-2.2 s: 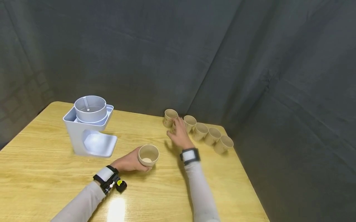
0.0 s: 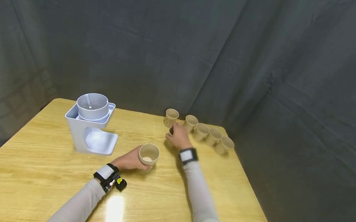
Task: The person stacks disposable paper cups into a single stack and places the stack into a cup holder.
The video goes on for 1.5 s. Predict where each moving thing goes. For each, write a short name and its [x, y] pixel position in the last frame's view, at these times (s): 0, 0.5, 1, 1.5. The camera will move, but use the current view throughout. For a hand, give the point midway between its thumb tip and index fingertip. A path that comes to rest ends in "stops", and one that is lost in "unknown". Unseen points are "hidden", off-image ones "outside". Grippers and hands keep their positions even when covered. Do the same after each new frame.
brown paper cup: [171, 135] [168, 137] [164, 137] [158, 139]
right hand: [170, 133] [166, 130] [164, 127] [159, 129]

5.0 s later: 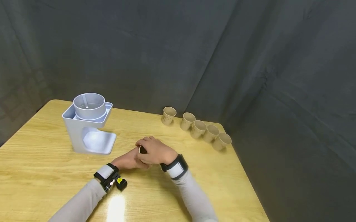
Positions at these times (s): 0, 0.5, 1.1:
right hand: [137, 151] [149, 127] [157, 113]

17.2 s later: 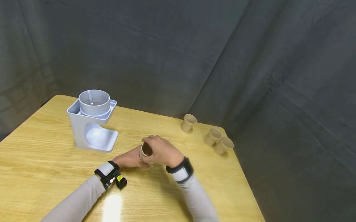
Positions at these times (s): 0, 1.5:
right hand: [142, 151] [160, 128]

